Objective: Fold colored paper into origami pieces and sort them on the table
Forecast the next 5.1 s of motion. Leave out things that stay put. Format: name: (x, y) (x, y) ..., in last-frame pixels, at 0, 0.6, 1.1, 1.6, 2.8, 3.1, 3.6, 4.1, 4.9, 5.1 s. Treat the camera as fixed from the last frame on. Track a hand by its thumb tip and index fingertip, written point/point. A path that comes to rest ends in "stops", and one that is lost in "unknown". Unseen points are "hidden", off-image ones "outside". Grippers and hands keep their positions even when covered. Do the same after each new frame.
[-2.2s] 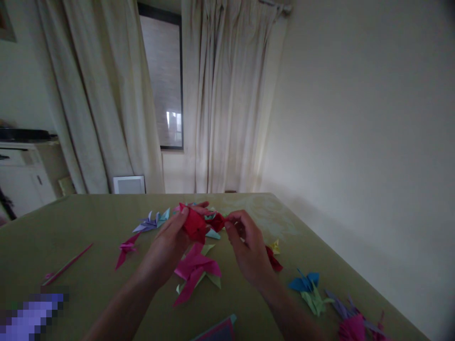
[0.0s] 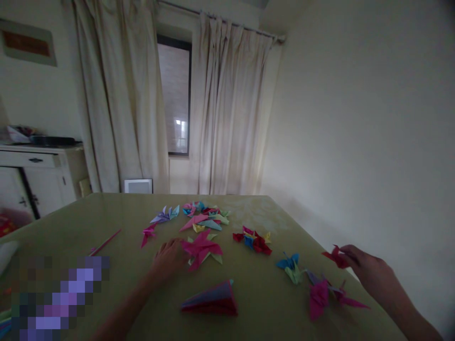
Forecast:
red paper crane: (337, 257) (330, 265) (325, 271) stops
magenta paper crane: (149, 234) (149, 234) (152, 229) (154, 229) (213, 248) (240, 244) (291, 224) (297, 240) (309, 268) (309, 268)
pink paper plane: (193, 223) (193, 223) (191, 222) (211, 233) (212, 299) (219, 298) (223, 292) (217, 293) stops
stack of pink and blue paper planes: (214, 300) (214, 300) (214, 300) (214, 300) (214, 300) (221, 305) (224, 299) (218, 296) stops
left hand: (187, 252)/(187, 241) (160, 240)/(156, 230) (156, 240)/(153, 236) (154, 238)/(153, 235) (205, 263)/(212, 260) (209, 276)/(215, 254) (214, 314)/(224, 285) (202, 264)/(201, 245) (204, 253)/(208, 252) (203, 250)/(207, 246)
right hand: (339, 252)/(337, 256) (293, 234)/(289, 234) (192, 220)/(192, 214) (217, 235)/(214, 235) (216, 267)/(217, 247) (249, 245)/(245, 245) (296, 230)/(290, 225) (294, 257)/(290, 247) (209, 221)/(212, 218) (208, 225)/(211, 224)

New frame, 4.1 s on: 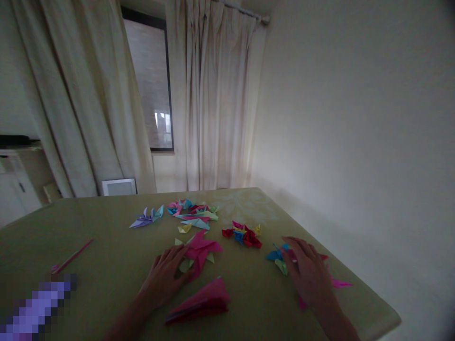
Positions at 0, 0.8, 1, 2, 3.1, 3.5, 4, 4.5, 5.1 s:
magenta paper crane: (286, 230) (298, 257) stops
light blue paper plane: (197, 224) (191, 223) (192, 224) (200, 204) (236, 296) outside outside (200, 328) (212, 307)
light blue paper plane: hidden hidden hidden (188, 218) (196, 280) (203, 340) (195, 339) (188, 328) (209, 307)
stack of pink and blue paper planes: (204, 303) (204, 303) (204, 303) (204, 303) (204, 303) (204, 303) (204, 303) (200, 299) (212, 309)
left hand: (189, 267)/(188, 246) (191, 255)/(195, 253) (190, 252)/(194, 247) (178, 221)/(179, 218) unknown
right hand: (283, 249)/(279, 239) (196, 219)/(200, 215) (195, 224)/(199, 222) (211, 204)/(209, 204) (253, 310)/(247, 313) outside outside (212, 338)/(213, 339) (215, 320)/(219, 283)

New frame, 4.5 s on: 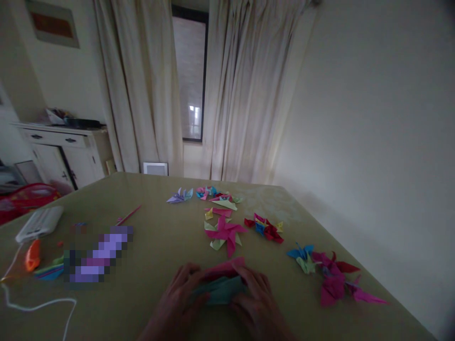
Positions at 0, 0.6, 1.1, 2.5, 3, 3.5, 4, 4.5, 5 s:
light blue paper plane: (222, 293) (234, 279) hidden hidden hidden hidden hidden hidden hidden
light blue paper plane: (219, 284) (234, 276) hidden hidden hidden hidden hidden hidden hidden
light green paper plane: (225, 204) (225, 204) (225, 204) (233, 184) (251, 177) (243, 172) (241, 183) (247, 177) (252, 178)
pink paper plane: (223, 212) (223, 212) (223, 212) (226, 191) (240, 187) (249, 181) (278, 173) (253, 182) (253, 182)
stack of pink and blue paper planes: (222, 271) (232, 282) (233, 287) (231, 276) (237, 269) stops
left hand: (206, 293)/(211, 276) (211, 280)/(219, 279) (223, 293)/(233, 278) (219, 195)/(220, 195) (236, 190)/(235, 194) (235, 184)/(235, 193) (233, 189)/(233, 187) (233, 191)/(241, 184) (234, 195)/(245, 191)
right hand: (232, 304)/(233, 305) (236, 291)/(241, 261) (234, 299)/(229, 268) (238, 287)/(243, 263) (246, 203)/(250, 192) (255, 179)/(255, 183) (287, 170)/(293, 176) (262, 177)/(272, 177) (260, 176)/(265, 176)

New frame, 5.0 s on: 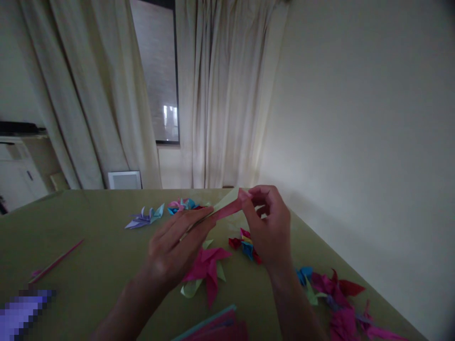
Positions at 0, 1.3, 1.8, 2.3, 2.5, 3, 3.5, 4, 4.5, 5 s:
light green paper plane: (227, 199) outside outside outside outside outside stops
pink paper plane: (229, 209) outside outside outside outside outside stops
small yellow paper boat: (171, 255) (171, 255) (171, 255) (171, 255) (171, 255) (172, 251) (221, 256) (243, 252) (242, 247) hidden
pink paper plane: hidden (195, 216) (195, 216) (195, 216) (195, 216) (195, 216) (195, 216) (201, 214) (195, 211) (230, 283)
left hand: (204, 228)/(219, 220) outside outside outside outside (174, 257)/(174, 255) (209, 258)/(220, 250) (201, 219)/(203, 213) (186, 210)/(186, 212) (208, 273)/(209, 272)
right hand: (240, 193)/(247, 191) outside outside outside outside (224, 299)/(217, 294) (218, 258)/(224, 239) (240, 258)/(239, 256) (245, 252)/(241, 245) (225, 289)/(232, 254)

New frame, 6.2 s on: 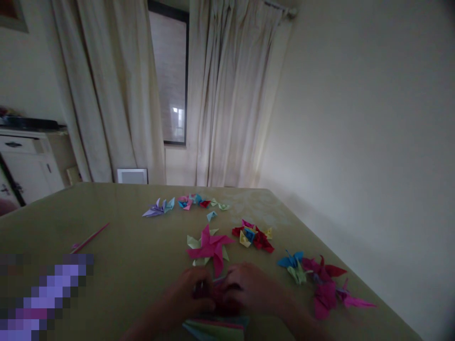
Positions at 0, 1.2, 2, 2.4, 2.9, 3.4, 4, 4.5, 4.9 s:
small light blue paper boat: (211, 216) hidden hidden hidden (253, 241) stops
bunch of lavender paper cranes: (154, 209) (165, 211) (214, 206) (217, 202) (263, 199) (301, 246) (300, 247) stops
small pink paper boat: (186, 202) (186, 202) (186, 202) (186, 202) (186, 202) (186, 202) (188, 202) (193, 207) (192, 221)
small blue paper boat: (198, 199) (198, 199) (198, 199) (198, 199) (198, 199) (198, 199) (198, 199) (196, 201) (201, 209)
dark blue origami piece: hidden hidden hidden hidden hidden (183, 204) (184, 205) (189, 205) (191, 217)
left hand: (210, 301)/(208, 295) (170, 213)/(166, 214) (215, 213)/(210, 205) (212, 208)/(206, 196) (211, 214)/(204, 194) (186, 220)/(179, 207) (190, 205)/(178, 196) (193, 212)/(187, 196) (195, 226)/(197, 219)

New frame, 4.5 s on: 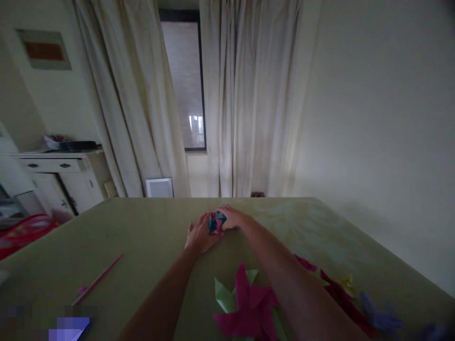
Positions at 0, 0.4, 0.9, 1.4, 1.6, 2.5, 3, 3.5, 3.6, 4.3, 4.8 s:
light blue paper crane: hidden hidden hidden hidden hidden hidden hidden outside outside (228, 322) outside
pale blue paper crane: hidden (228, 249) (271, 294) (384, 295) outside outside stops
small pink paper crane: hidden hidden (246, 281) (245, 283) (245, 283) (246, 278) (360, 261) outside stops
small pink paper boat: (218, 225) (219, 249) (220, 301) (220, 292) (224, 300) (235, 314) (242, 323) outside outside (347, 293) (354, 304)
small blue paper boat: (221, 219) (229, 231) (244, 254) (270, 294) stops
dark blue origami piece: (213, 224) (216, 244) (210, 300) (209, 291) (211, 298) (230, 302) (238, 296) (238, 296) (238, 296) (238, 296) hidden
left hand: (218, 233)/(210, 212) (222, 257)/(224, 246) (231, 300)/(224, 292) (227, 297)/(219, 283) (229, 298)/(222, 285) (234, 305)/(232, 312) (241, 321)/(237, 313) outside outside (213, 296)/(213, 279) outside/(240, 329)
right hand: (222, 234)/(215, 212) (230, 257)/(223, 250) (263, 302)/(258, 296) (368, 300)/(355, 287) outside/(438, 336) (252, 278)/(248, 281) (354, 263)/(356, 268) outside outside (348, 301)/(334, 277) outside/(288, 339)

